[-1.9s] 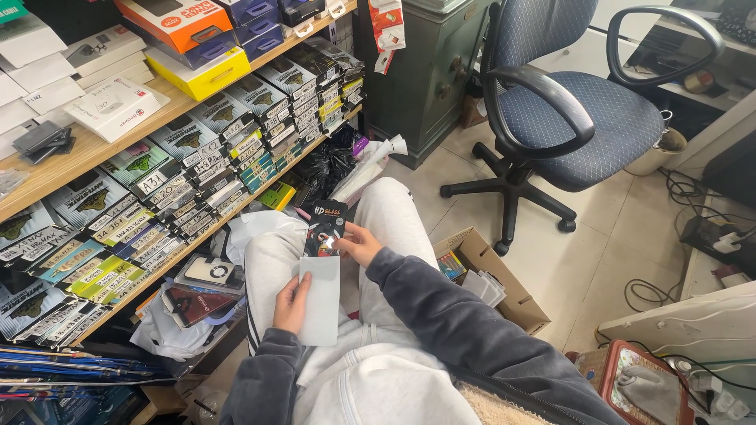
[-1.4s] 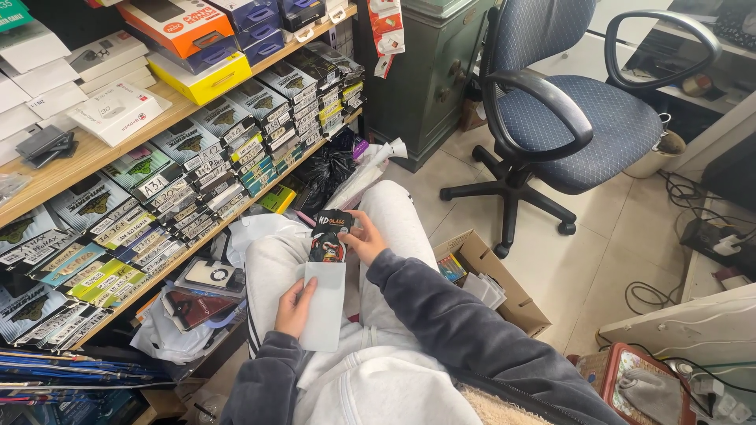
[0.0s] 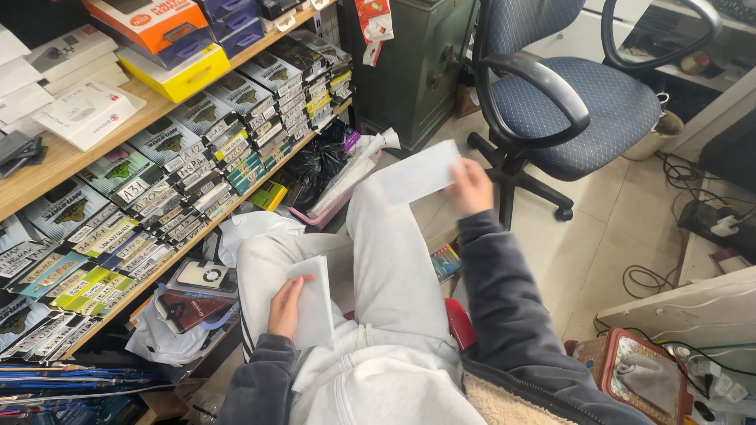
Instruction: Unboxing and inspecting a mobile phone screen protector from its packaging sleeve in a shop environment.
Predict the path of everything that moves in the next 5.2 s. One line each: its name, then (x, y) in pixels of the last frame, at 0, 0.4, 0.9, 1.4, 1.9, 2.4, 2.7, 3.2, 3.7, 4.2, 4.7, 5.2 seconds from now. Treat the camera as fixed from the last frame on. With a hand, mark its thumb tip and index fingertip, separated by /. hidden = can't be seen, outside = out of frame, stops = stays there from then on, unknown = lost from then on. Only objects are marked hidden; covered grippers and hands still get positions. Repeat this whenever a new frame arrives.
translucent white sleeve: (418, 174) (466, 259) (462, 285) (459, 285) hidden hidden hidden hidden hidden hidden hidden hidden
left hand: (302, 279)/(313, 277) (299, 282)/(307, 281) (298, 282)/(308, 282) (301, 283)/(311, 282) (308, 292)/(311, 280) (312, 286)/(310, 273) (303, 281)/(297, 268) (311, 284)/(311, 279) (310, 285)/(315, 283) (312, 288)/(320, 290) stops
right hand: (452, 167)/(453, 164) (484, 244)/(488, 241) (473, 290)/(474, 288) (471, 292)/(477, 281) (379, 204)/(373, 193) (327, 261)/(324, 248) (331, 252)/(329, 243) (329, 243)/(329, 255) (325, 256)/(325, 259) (332, 231)/(333, 242) (338, 229)/(335, 237) (337, 240)/(337, 251)

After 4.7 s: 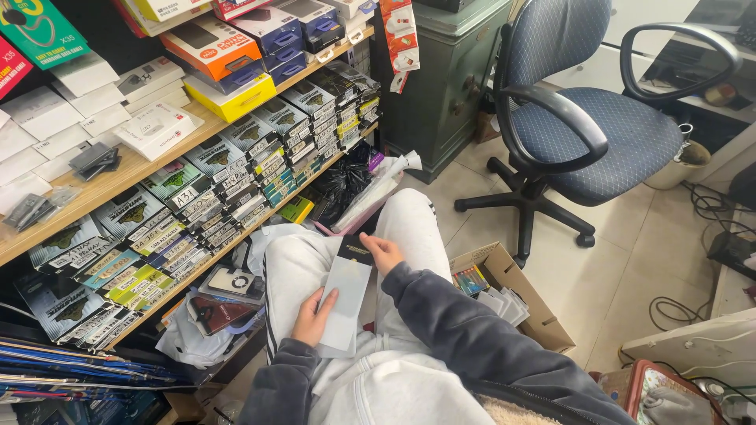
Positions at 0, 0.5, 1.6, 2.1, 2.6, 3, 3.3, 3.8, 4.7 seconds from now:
black screen protector with gold logo: (354, 249) (359, 246) (350, 259) (343, 258) (349, 267) (346, 261) (344, 261) (345, 264) (339, 259)
translucent white sleeve: (344, 303) (342, 304) (338, 316) (333, 317) (335, 320) (334, 316) stops
left hand: (337, 293)/(342, 293) (334, 295)/(337, 292) (330, 294)/(334, 290) (323, 293)/(324, 285) (327, 295)/(332, 292) (325, 293)/(328, 286) (322, 292)/(325, 286) (323, 292)/(327, 286) (317, 291)/(319, 283)
right hand: (361, 237)/(358, 245) (360, 247)/(359, 258) (351, 261)/(355, 245) (343, 293)/(323, 280) (357, 252)/(351, 233) (346, 272)/(332, 263) (348, 277)/(335, 257) (361, 251)/(358, 228) (348, 277)/(333, 261)

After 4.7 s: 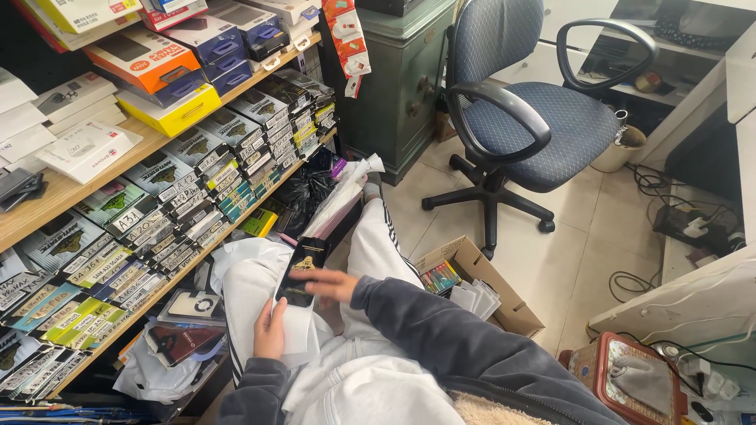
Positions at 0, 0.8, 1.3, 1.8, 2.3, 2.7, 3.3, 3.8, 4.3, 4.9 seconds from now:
right hand: (312, 288)/(295, 273) (318, 270)/(309, 250) (310, 290)/(297, 287) (312, 287)/(297, 269) (324, 258)/(326, 232) (310, 303)/(287, 289) (310, 305)/(287, 288) (319, 266)/(314, 242) (321, 262)/(317, 240) (314, 271)/(301, 258)

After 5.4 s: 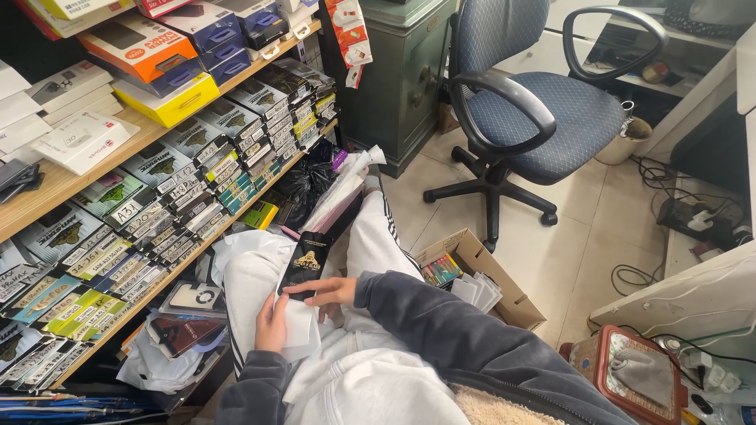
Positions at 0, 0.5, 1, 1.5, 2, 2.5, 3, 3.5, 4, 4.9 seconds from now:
right hand: (309, 299)/(287, 286) (323, 256)/(318, 236) (309, 286)/(296, 292) (321, 259)/(312, 240) (308, 285)/(298, 297) (327, 250)/(325, 228) (310, 283)/(292, 275) (310, 292)/(290, 281) (329, 249)/(337, 225) (315, 269)/(308, 264)

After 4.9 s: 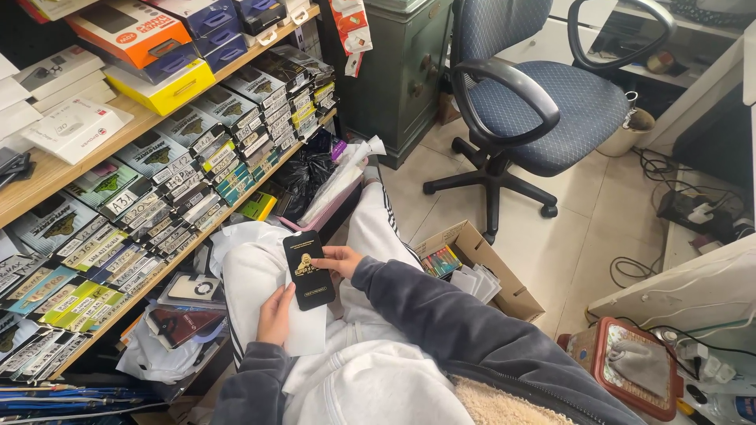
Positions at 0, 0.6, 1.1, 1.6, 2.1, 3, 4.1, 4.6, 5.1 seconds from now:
black screen protector with gold logo: (308, 269) (318, 234) (317, 242) (308, 252) (309, 246) hidden hidden hidden hidden
translucent white sleeve: (306, 327) (308, 311) (307, 312) (306, 314) (307, 304) (421, 206) (456, 286) hidden hidden
right hand: (316, 262)/(308, 258) (328, 240)/(325, 236) (325, 246)/(323, 243) (315, 265)/(315, 264) (315, 257)/(313, 228) (443, 194)/(446, 193) (471, 288)/(471, 280) (361, 211)/(354, 208) (314, 266)/(310, 258)

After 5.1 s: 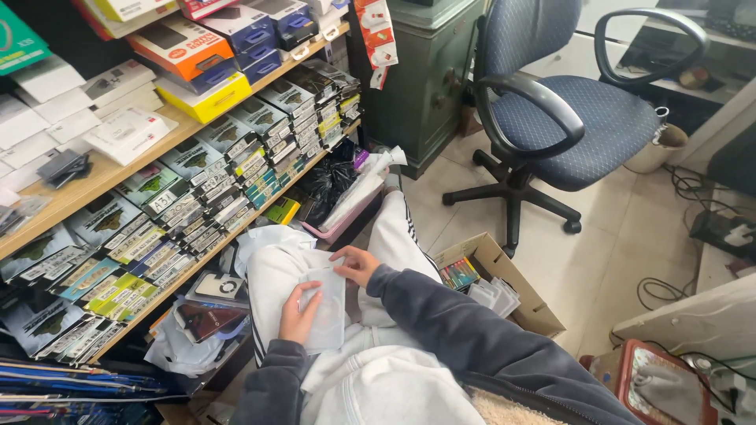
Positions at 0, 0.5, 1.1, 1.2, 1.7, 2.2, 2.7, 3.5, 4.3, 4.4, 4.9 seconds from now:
black HD Glass screen protector: hidden hidden hidden hidden hidden (347, 255) (342, 245) (344, 245) (329, 262) stops
right hand: (337, 268)/(333, 260) (344, 251)/(340, 259) (340, 260)/(344, 264) (342, 256)/(346, 260) (339, 266)/(341, 270) (346, 246)/(349, 251) (339, 253)/(343, 259) (347, 231)/(347, 243) (327, 284)/(315, 272) (325, 292)/(311, 283) (329, 274)/(322, 258)

